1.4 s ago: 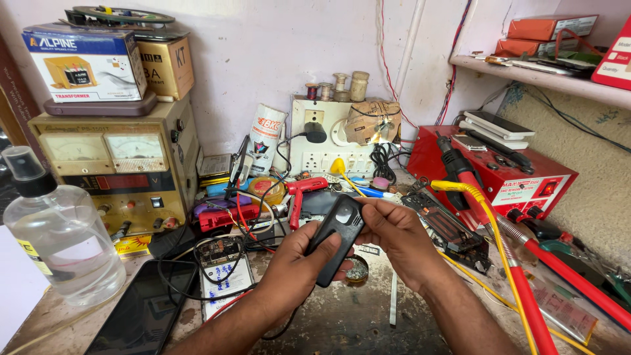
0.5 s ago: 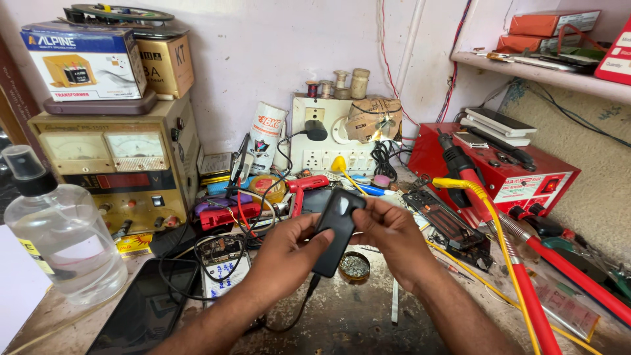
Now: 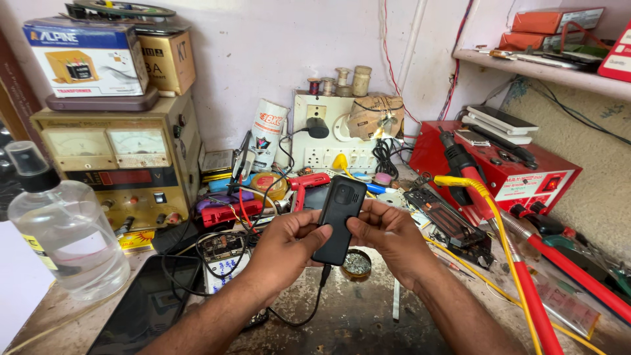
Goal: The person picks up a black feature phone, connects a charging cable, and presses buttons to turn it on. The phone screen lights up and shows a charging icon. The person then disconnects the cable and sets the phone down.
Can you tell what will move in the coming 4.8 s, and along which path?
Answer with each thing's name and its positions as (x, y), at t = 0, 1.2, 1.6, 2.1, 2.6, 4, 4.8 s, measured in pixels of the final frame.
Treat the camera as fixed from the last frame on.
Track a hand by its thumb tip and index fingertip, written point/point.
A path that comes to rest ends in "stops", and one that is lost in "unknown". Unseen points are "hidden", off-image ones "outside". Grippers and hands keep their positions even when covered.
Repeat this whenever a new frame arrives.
black feature phone: (338, 221) (309, 210) (322, 210) (330, 213) (323, 219) (346, 215) (354, 219)
black phone charging cable: (301, 322) (323, 326) (318, 331) (322, 336) (322, 340) (316, 316) (332, 297)
left hand: (328, 229)/(339, 222) (321, 218)/(309, 206) (311, 219)/(317, 209) (312, 213)/(318, 208) (298, 201)/(308, 203) (347, 227)/(341, 202) (338, 222)/(337, 200)
right hand: (350, 220)/(342, 206) (323, 249)/(323, 221) (324, 261)/(326, 215) (320, 262)/(322, 224) (316, 269)/(318, 223) (334, 258)/(333, 213) (333, 239)/(350, 202)

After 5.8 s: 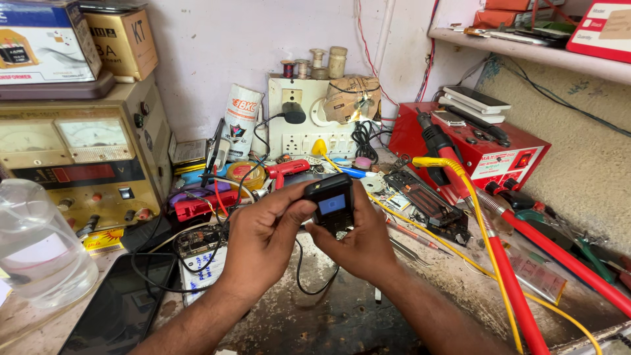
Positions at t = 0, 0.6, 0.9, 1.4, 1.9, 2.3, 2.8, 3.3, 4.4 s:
black feature phone: (332, 207) (395, 176) (387, 190) (410, 205) hidden hidden hidden (442, 252) (442, 252)
black phone charging cable: (312, 293) (341, 266) (357, 261) (369, 274) (364, 282) (362, 284) (365, 301) (350, 297) (368, 309)
loose black USB cable: hidden hidden hidden hidden hidden hidden hidden (262, 242) (431, 18)
left hand: (309, 206)/(315, 184) (325, 285)/(319, 267) (305, 265)/(312, 257) (287, 250)/(288, 230) (281, 266)/(288, 265) (302, 271)/(315, 264) (313, 301)/(352, 270) (311, 315)/(314, 305) (282, 208)/(252, 210)
right hand: (313, 226)/(326, 192) (369, 181)/(388, 170) (365, 196)/(377, 180) (408, 225)/(421, 193) (416, 235)/(416, 223) (406, 246)/(404, 236) (387, 235)/(384, 231) (276, 229)/(276, 222) outside

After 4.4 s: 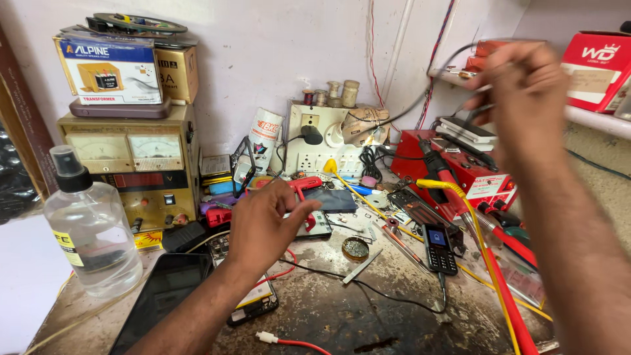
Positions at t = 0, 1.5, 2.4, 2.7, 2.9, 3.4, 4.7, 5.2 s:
loose black USB cable: (439, 74) (382, 203) (341, 233) (370, 218) (365, 216) (355, 195) (369, 227) (366, 217)
left hand: (321, 211)/(294, 212) (387, 186)/(397, 214) (356, 158)/(358, 182) (374, 167)/(370, 193) (363, 154)/(365, 175) (322, 150)/(326, 161) (357, 228)/(360, 246) (348, 218)/(350, 247)
right hand: (491, 60)/(495, 59) (393, 185)/(383, 183) (366, 200)/(365, 180) (363, 202)/(360, 180) (346, 227)/(340, 218) (375, 228)/(362, 240) (376, 241)/(377, 218) (393, 213)/(390, 226)

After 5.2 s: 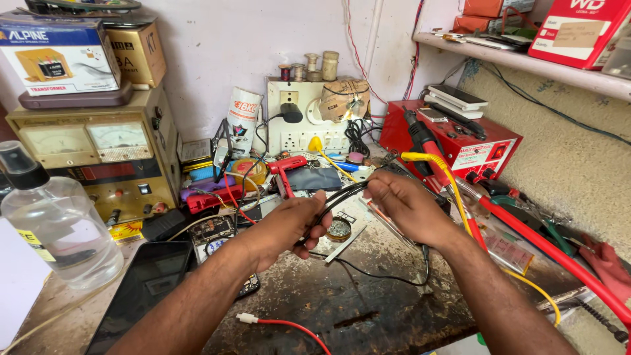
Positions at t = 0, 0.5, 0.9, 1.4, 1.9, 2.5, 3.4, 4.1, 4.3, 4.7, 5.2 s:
loose black USB cable: (342, 194) (326, 216) (336, 228) (334, 242) (327, 202) (315, 197) (321, 216) (318, 198) (319, 204) (323, 215) (338, 220)
left hand: (323, 197)/(326, 227) (323, 192)/(335, 196) (334, 235)/(323, 237) (327, 240)/(326, 250) (323, 209)/(340, 215) (310, 200)/(338, 200) (333, 228)/(321, 246) (320, 208)/(316, 226) (313, 203)/(307, 226) (304, 202)/(303, 218) (323, 203)/(321, 205)
right hand: (370, 189)/(368, 202) (327, 235)/(339, 235) (332, 243)/(344, 243) (336, 253)/(333, 241) (355, 198)/(355, 184) (333, 233)/(329, 199) (330, 202)/(327, 192) (391, 199)/(379, 195) (391, 196)/(380, 194) (381, 197)/(383, 195) (341, 180)/(335, 176)

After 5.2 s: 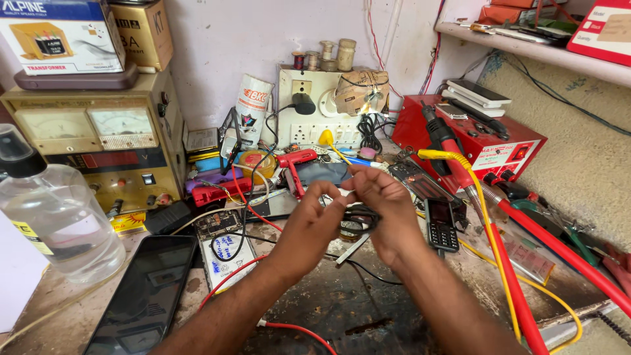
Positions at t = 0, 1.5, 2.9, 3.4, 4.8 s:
loose black USB cable: (357, 219) (330, 213) (336, 219) (331, 218) (342, 206)
left hand: (342, 200)/(340, 202) (329, 197)/(323, 210) (319, 193)/(324, 162) (287, 179)/(305, 149) (331, 203)/(311, 152)
right hand: (362, 176)/(355, 170) (336, 207)/(333, 202) (346, 202)/(348, 205) (348, 209)/(351, 206) (354, 206)/(357, 202)

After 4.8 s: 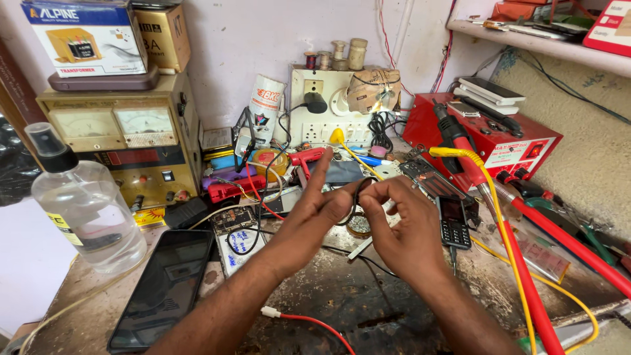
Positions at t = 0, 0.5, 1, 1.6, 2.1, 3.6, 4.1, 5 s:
loose black USB cable: (353, 202) (350, 211) (357, 215) (378, 227) (556, 212) hidden hidden hidden
red cable with white plug: (274, 214) (274, 214) (274, 214) (285, 231) (291, 242) (290, 236) (283, 233) (239, 175)
black-framed eyeglasses: (242, 137) (242, 137) (242, 137) (242, 137) (242, 137) (242, 137) (242, 137) (232, 129)
left hand: (344, 197)/(323, 149) (351, 223)/(337, 162) (342, 222)/(349, 208) (365, 243)/(365, 219) (265, 148)/(270, 142) (286, 192)/(286, 177) (266, 176)/(272, 166) (296, 215)/(288, 186)
right hand: (366, 201)/(369, 198) (363, 216)/(357, 201) (364, 225)/(359, 216) (396, 232)/(392, 213) (576, 164)/(600, 163) (317, 155)/(315, 160) (345, 135)/(340, 139) (246, 133)/(256, 126)

